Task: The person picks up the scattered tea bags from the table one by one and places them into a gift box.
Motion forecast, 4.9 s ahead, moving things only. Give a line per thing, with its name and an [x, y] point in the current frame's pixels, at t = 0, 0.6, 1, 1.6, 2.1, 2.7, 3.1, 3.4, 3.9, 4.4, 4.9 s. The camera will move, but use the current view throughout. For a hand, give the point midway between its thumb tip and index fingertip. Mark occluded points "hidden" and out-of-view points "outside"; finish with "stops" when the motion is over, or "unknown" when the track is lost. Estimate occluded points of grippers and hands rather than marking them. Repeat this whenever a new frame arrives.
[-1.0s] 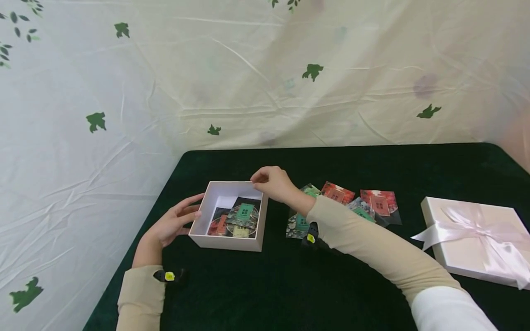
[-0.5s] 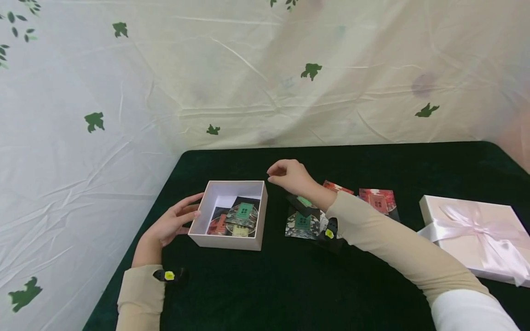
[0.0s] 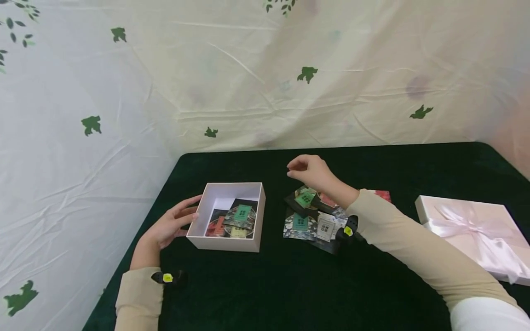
red and black tea bag: [328, 200] [328, 200] [328, 200] [328, 200] [328, 200] [328, 200] [331, 197] [330, 196] [331, 194] [330, 188] [330, 183]
right hand: [289, 171] [322, 168] [338, 168] [340, 177] [337, 181] [335, 184] [334, 187] [335, 192] [334, 191] [330, 182] [332, 174]

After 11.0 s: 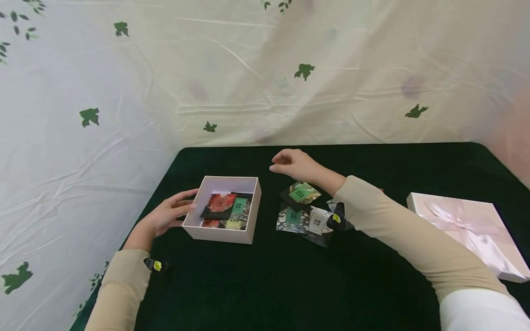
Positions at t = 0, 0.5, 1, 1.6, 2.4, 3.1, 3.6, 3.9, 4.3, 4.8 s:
gray tea bag with green label: [348, 205] [348, 205] [348, 205] [348, 205] [349, 207] [347, 206] [349, 206] [351, 207] [354, 209] [359, 209]
right hand: [273, 165] [289, 169] [311, 174] [333, 184] [352, 193] [349, 201] [352, 201] [355, 203] [359, 208] [364, 205]

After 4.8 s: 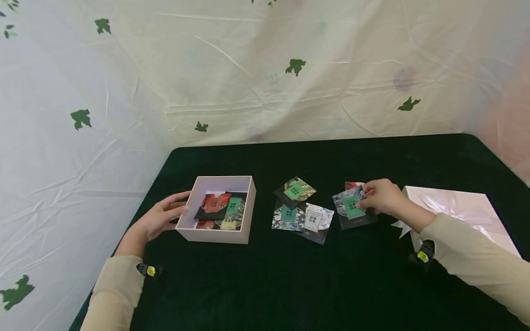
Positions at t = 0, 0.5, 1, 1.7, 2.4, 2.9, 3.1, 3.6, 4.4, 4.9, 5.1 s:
gray tea bag with green label: [354, 207] [360, 198] [358, 195] [337, 189] [298, 184] [271, 185] [261, 186] [240, 190] [226, 196] [230, 214] [230, 214]
right hand: [359, 201] [369, 187] [368, 183] [349, 178] [312, 175] [283, 178] [273, 179] [250, 182] [234, 187] [241, 189] [248, 188]

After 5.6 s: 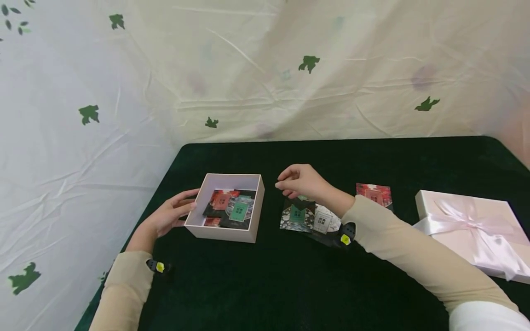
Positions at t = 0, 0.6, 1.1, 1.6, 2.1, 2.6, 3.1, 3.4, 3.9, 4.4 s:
red and black tea bag: [375, 197] [375, 197] [375, 197] [375, 197] [375, 200] [379, 202] [386, 208] [387, 209] [385, 208] [368, 204]
right hand: [279, 182] [305, 178] [331, 182] [348, 186] [360, 194] [368, 192] [378, 193] [381, 192] [381, 187] [372, 183]

